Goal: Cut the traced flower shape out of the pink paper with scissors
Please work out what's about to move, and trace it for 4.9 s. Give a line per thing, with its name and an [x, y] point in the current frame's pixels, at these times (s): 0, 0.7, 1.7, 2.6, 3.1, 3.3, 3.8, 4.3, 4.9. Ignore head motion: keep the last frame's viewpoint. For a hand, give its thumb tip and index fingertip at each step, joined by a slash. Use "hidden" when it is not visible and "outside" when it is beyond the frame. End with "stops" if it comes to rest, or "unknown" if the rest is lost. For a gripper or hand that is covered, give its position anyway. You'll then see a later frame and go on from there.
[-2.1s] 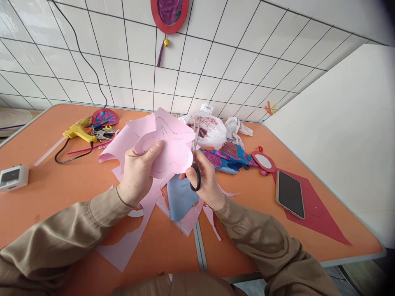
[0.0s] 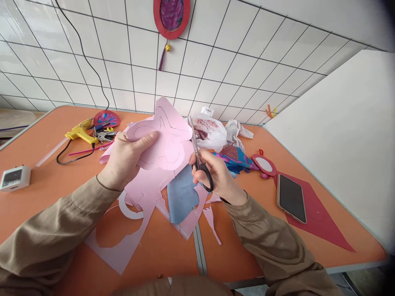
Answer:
pink paper with traced flower: [165, 138] [165, 139] [157, 146] [159, 162] [161, 163] [161, 163] [158, 155] [156, 150] [156, 137]
black-handled scissors: [197, 156] [198, 158] [205, 178] [201, 191] [199, 194] [199, 194] [213, 190] [215, 177] [203, 162]
left hand: [160, 131]/[155, 132] [161, 129]/[158, 130] [158, 137]/[151, 139] [165, 158]/[164, 153] [156, 140]/[154, 141] [155, 144]/[154, 142] [162, 146]/[160, 141] [161, 143]/[155, 142] [157, 128]/[152, 129]
right hand: [195, 174]/[192, 166] [194, 176]/[192, 168] [225, 201]/[203, 192] [207, 217]/[200, 203] [203, 219]/[199, 206] [204, 219]/[199, 206] [226, 218]/[212, 202] [230, 199]/[212, 189] [221, 181]/[201, 175]

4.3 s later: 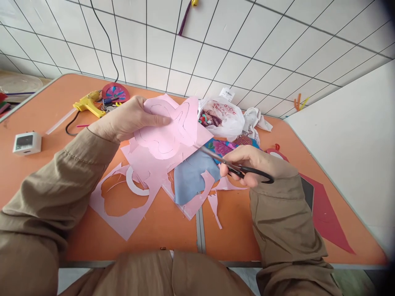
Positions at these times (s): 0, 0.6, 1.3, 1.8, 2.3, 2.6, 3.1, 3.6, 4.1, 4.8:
pink paper with traced flower: [169, 128] [170, 113] [178, 120] [179, 120] [180, 120] [180, 121] [180, 121] [180, 120] [177, 119] [172, 121]
black-handled scissors: [228, 164] [219, 147] [213, 143] [214, 142] [214, 142] [214, 142] [214, 141] [214, 141] [215, 142] [214, 150]
left hand: [175, 121]/[167, 119] [173, 102]/[166, 103] [178, 111]/[174, 110] [179, 111]/[175, 109] [180, 111]/[174, 110] [180, 111]/[174, 111] [179, 112]/[174, 112] [180, 111]/[174, 112] [179, 109]/[173, 108] [176, 111]/[170, 111]
right hand: [245, 188]/[222, 176] [241, 168]/[212, 161] [221, 158]/[203, 153] [223, 154]/[203, 152] [221, 154]/[204, 151] [221, 153]/[204, 151] [218, 153]/[204, 151] [217, 152]/[205, 151] [217, 158]/[206, 154] [214, 171]/[209, 162]

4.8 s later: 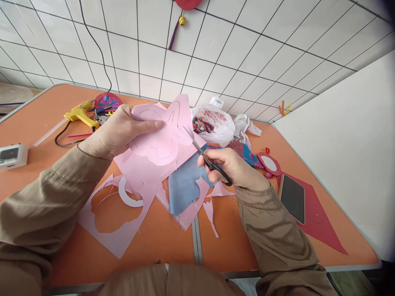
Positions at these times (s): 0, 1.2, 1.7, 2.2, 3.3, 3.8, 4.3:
left hand: [167, 122]/[162, 121] [164, 126]/[158, 128] [165, 127]/[157, 129] [167, 127]/[159, 128] [167, 127]/[163, 128] stops

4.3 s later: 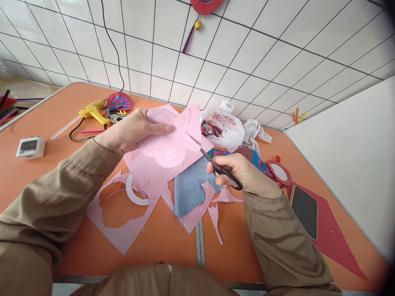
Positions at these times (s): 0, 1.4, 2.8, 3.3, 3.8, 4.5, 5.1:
pink paper with traced flower: [171, 136] [183, 150] [177, 192] [178, 197] [182, 206] [179, 209] [178, 206]
black-handled scissors: [213, 163] [243, 140] [208, 206] [211, 209] [209, 215] [211, 215] [208, 212]
left hand: [177, 128]/[174, 127] [190, 144]/[187, 137] [183, 187]/[178, 177] [183, 190]/[180, 180] [185, 198]/[184, 191] [188, 203]/[184, 195] [187, 203]/[182, 192]
right hand: [208, 184]/[211, 176] [229, 150]/[219, 139] [216, 229]/[193, 203] [220, 232]/[196, 207] [211, 236]/[199, 214] [212, 240]/[201, 216] [211, 237]/[194, 215]

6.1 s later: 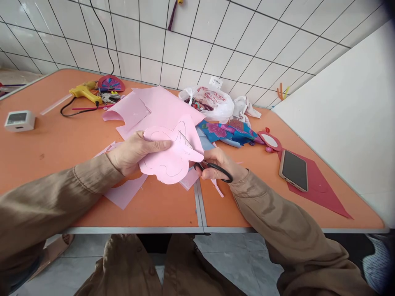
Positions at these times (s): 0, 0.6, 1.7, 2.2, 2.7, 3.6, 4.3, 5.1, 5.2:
right hand: [201, 177]/[188, 170] [196, 178]/[187, 171] [193, 175]/[186, 170] [192, 175]/[187, 170] [194, 176]/[187, 170] [193, 175]/[188, 170] [192, 176]/[190, 170] [192, 173]/[189, 170] [192, 173]/[189, 170]

